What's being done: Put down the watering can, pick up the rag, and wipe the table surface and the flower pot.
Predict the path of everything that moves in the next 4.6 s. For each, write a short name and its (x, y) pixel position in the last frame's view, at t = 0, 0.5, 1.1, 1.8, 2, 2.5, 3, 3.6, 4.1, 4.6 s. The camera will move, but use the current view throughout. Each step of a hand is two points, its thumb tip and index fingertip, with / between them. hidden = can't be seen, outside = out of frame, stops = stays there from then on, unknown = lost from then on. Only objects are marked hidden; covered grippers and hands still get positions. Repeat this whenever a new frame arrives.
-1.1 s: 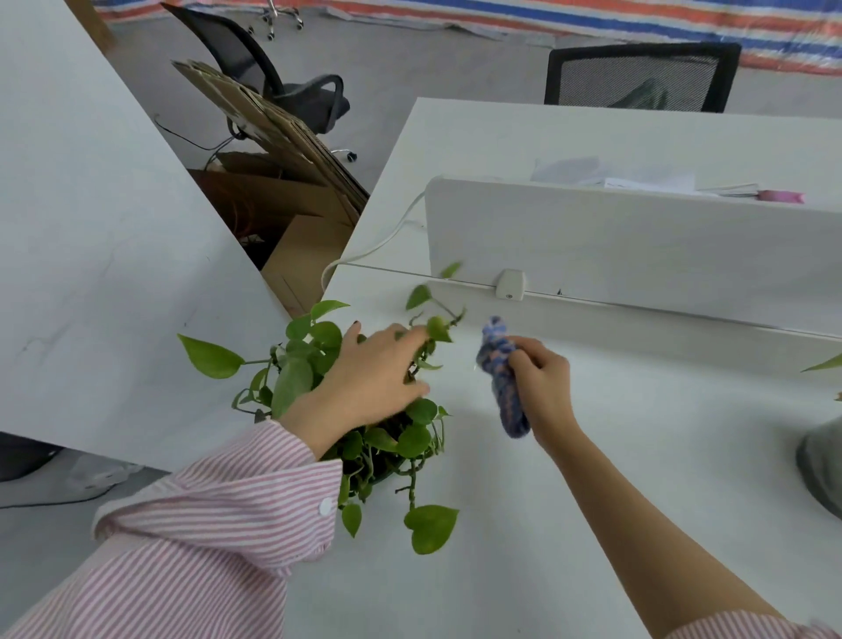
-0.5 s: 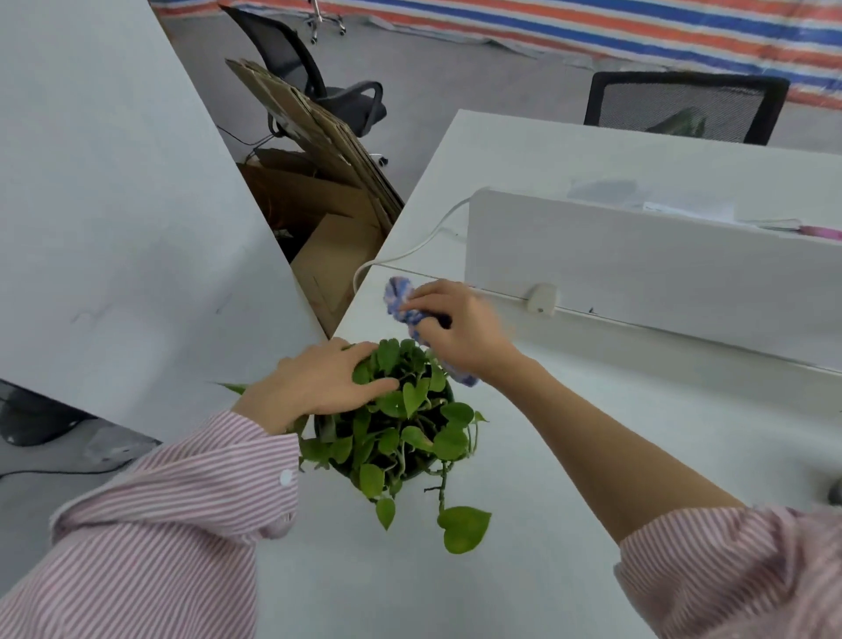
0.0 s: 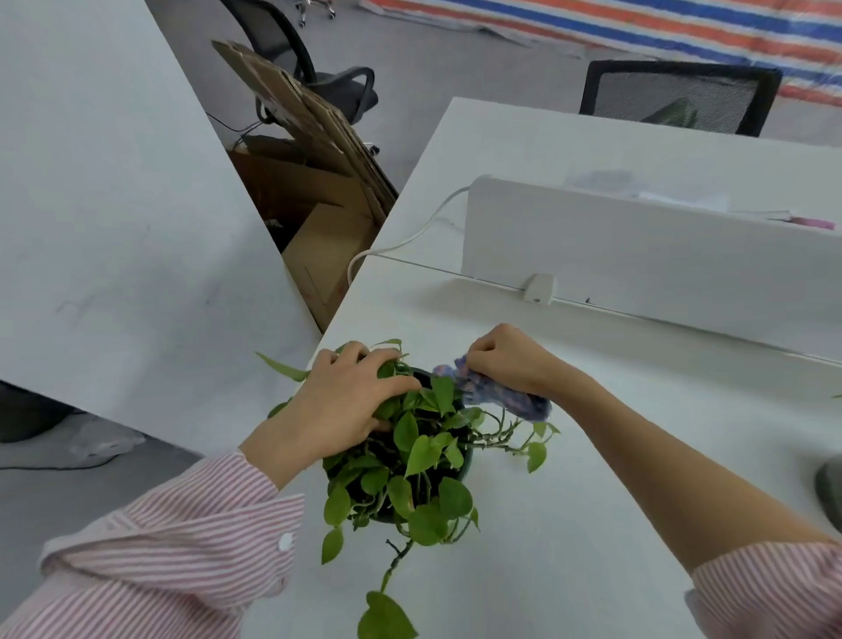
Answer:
small leafy plant in green pot: (399, 448) (399, 458) (402, 454) (400, 462) (400, 450) (421, 340) (433, 281) (427, 289) stops
blue-purple patterned rag: (489, 390) (491, 400) (561, 393) (551, 471) (549, 474) (573, 444) (558, 409) (579, 363) (358, 402) (267, 467)
left hand: (391, 410)/(427, 366) (355, 443)/(412, 398) (406, 413)/(462, 348) (454, 571)/(433, 432) (435, 544)/(431, 431) (454, 413)/(435, 349) (474, 339)/(448, 277) (362, 406)/(342, 374) (261, 403)/(265, 385) (161, 446)/(169, 432)
right hand: (467, 360)/(479, 384) (470, 378)/(457, 393) (567, 366)/(544, 358) (552, 435)/(530, 423) (550, 438)/(527, 431) (582, 424)/(564, 432) (560, 408)/(551, 395) (559, 374)/(573, 364) (350, 427)/(354, 410) (270, 463)/(253, 453)

